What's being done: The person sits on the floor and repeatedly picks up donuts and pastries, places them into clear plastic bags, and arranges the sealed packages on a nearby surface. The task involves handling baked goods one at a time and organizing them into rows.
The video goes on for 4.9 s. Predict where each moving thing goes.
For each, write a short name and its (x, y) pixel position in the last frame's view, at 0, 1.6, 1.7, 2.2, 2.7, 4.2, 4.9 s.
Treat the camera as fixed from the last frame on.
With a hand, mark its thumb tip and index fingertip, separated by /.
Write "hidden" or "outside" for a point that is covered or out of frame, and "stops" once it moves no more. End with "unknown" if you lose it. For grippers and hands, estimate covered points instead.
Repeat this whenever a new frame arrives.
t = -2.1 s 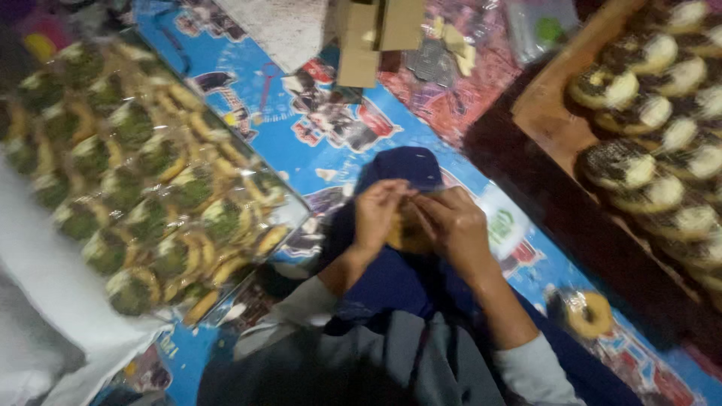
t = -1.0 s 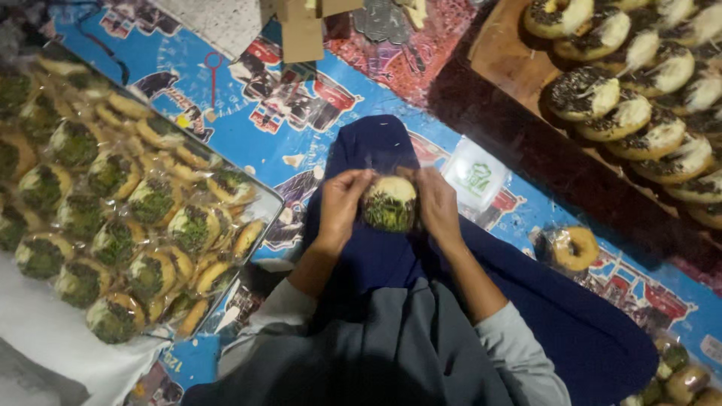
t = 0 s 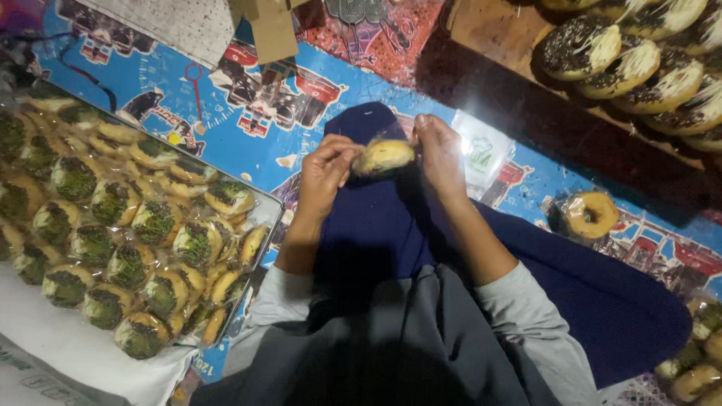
donut in clear wrapper: (384, 158) (470, 173) (472, 172) hidden hidden (602, 186) (602, 186)
left hand: (354, 149)/(363, 147) (428, 190)/(423, 198) (436, 192)/(431, 199) (460, 147)/(453, 133) outside outside outside
right hand: (422, 117)/(415, 142) (468, 167)/(468, 159) (484, 169)/(482, 160) (621, 154)/(630, 151) (476, 175)/(478, 162) (482, 188)/(482, 174) (490, 175)/(486, 166)

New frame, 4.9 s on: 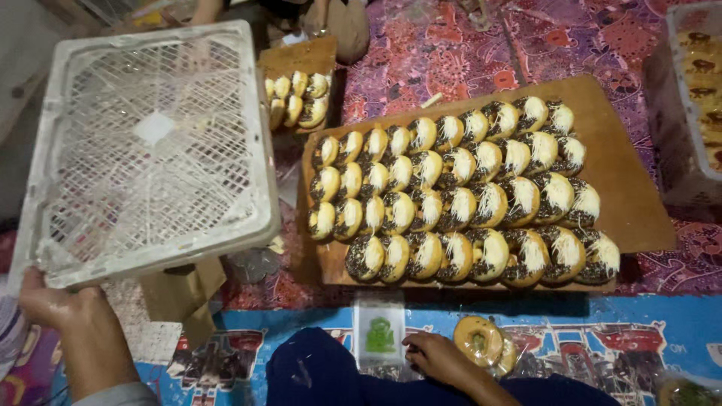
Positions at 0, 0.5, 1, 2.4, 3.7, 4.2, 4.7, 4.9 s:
donut in clear wrapper: (477, 339) (477, 339) (477, 339) (518, 315) (508, 330) (651, 401) outside outside
donut in clear wrapper: (502, 355) (502, 355) (502, 355) (520, 338) (522, 343) (661, 380) outside outside
white plastic mesh tray: (152, 147) (196, 111) hidden hidden hidden hidden hidden hidden
left hand: (28, 264)/(37, 241) (125, 241)/(127, 226) (294, 350)/(278, 335) (512, 304)/(509, 288) (489, 308)/(500, 305) (611, 360)/(623, 344) outside outside/(670, 384)
right hand: (410, 356)/(406, 346) (392, 368)/(389, 358) (585, 344)/(603, 329) (531, 327)/(531, 332) (561, 320)/(537, 329) (632, 390)/(714, 366) outside outside

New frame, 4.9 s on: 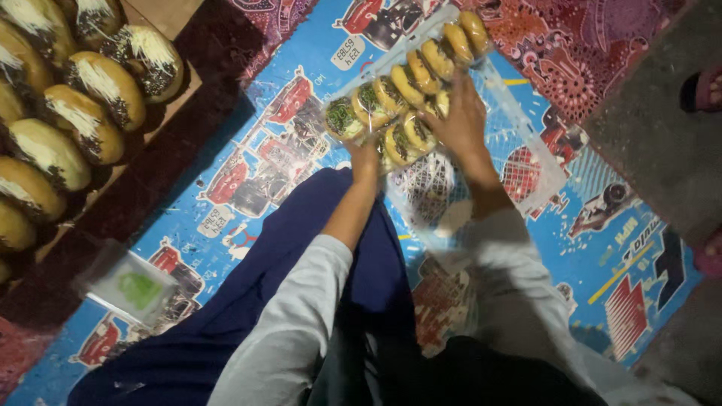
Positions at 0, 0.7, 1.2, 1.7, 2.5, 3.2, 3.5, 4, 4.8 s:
donut in clear wrapper: (475, 98) (457, 99) stops
left hand: (376, 137)/(351, 142) (352, 76)/(350, 88) (348, 84)/(342, 92) (343, 95)/(338, 99) (317, 212)/(302, 190) (316, 208)/(303, 190) (318, 144)/(313, 139) (342, 118)/(350, 128) (320, 170)/(313, 161)
right hand: (422, 114)/(463, 68) (456, 138)/(439, 125) (506, 126)/(499, 119) (492, 83)/(483, 81) (435, 41)/(455, 6) (396, 85)/(403, 73) (396, 84)/(401, 69) (382, 105)/(377, 84) (467, 83)/(495, 55)

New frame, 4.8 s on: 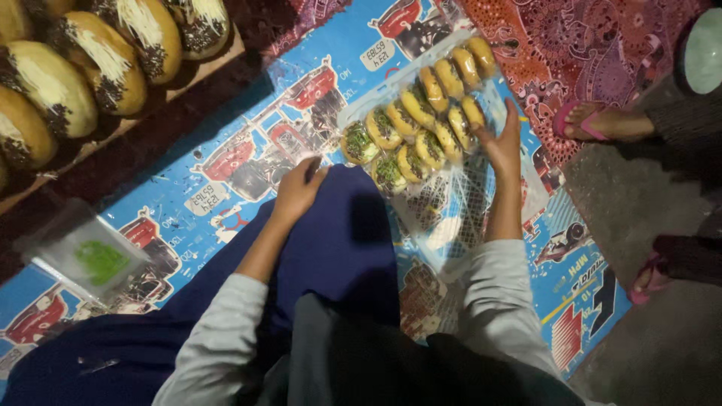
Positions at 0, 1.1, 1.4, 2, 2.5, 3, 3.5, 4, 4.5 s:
clear plastic bag with green logo: hidden hidden (146, 227) (106, 250) (61, 267) (9, 282) outside (3, 310) outside
left hand: (322, 168)/(314, 158) (222, 238)/(217, 228) (120, 218)/(106, 214) (54, 290)/outside (30, 335)/outside outside outside (77, 345)/(14, 358) outside
right hand: (475, 118)/(502, 99) (432, 166)/(430, 159) (343, 199)/(351, 173) (88, 270)/(81, 259) (32, 343)/outside (19, 217)/outside (16, 357)/outside (3, 370)/outside outside

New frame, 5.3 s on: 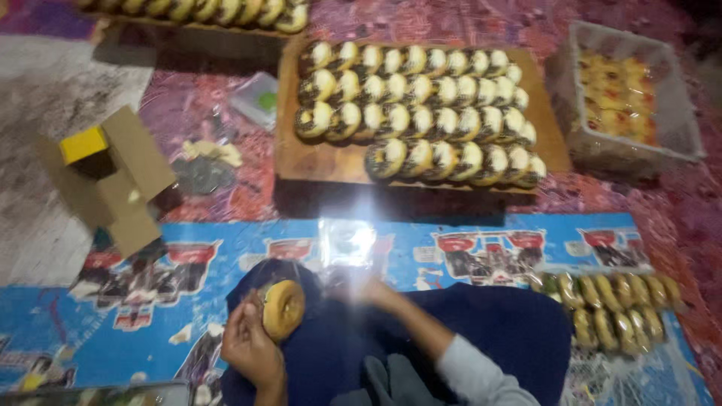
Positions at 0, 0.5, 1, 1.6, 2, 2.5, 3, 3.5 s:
chocolate and cheese topped donut: (282, 309) (302, 296) (289, 301) (400, 249) (406, 242) stops
clear plastic bag with green logo: (282, 304) (298, 295) (288, 299) (400, 249) (406, 242) stops
clear plastic bag with green logo: (347, 242) (347, 242) (347, 242) (350, 233) (348, 221) (342, 196) (346, 210) (317, 191)
left hand: (259, 301)/(257, 294) (284, 246)/(276, 242) (271, 319)/(273, 325) (347, 210)/(348, 207) (347, 207)/(336, 178) (358, 219)/(345, 205) (328, 184)/(323, 167) (275, 184)/(300, 166)
right hand: (321, 288)/(314, 262) (308, 269)/(297, 276) (323, 287)/(325, 288) (408, 230)/(419, 219) (361, 206)/(361, 201) (358, 215)/(363, 185) (344, 221)/(341, 200) (383, 175)/(396, 137)

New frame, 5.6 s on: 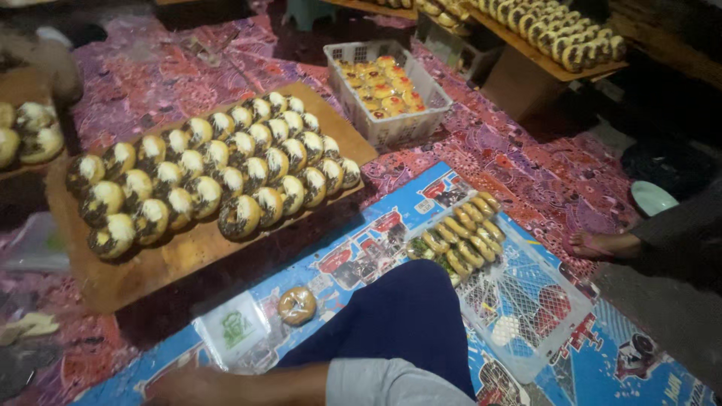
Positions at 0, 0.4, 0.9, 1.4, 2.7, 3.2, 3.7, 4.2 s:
chocolate and cheese topped donut: (297, 306) (297, 306) (297, 306) (297, 306) (297, 306) (297, 306) (295, 315) (280, 309)
chocolate and cheese topped donut: hidden outside outside outside outside (260, 371) (297, 312) (262, 326)
clear plastic bag with green logo: (297, 306) (297, 306) (297, 306) (297, 306) (297, 306) (297, 306) (295, 315) (280, 309)
clear plastic bag with green logo: hidden outside outside outside outside (247, 368) (288, 305) (271, 301)
left hand: (214, 380)/(190, 371) outside outside outside outside (229, 398)/(229, 399) (281, 307)/(283, 308) (271, 303)/(263, 287)
right hand: (190, 397)/(175, 396) outside outside outside outside (252, 342)/(252, 338) (297, 287)/(296, 289) (304, 266)/(308, 254)

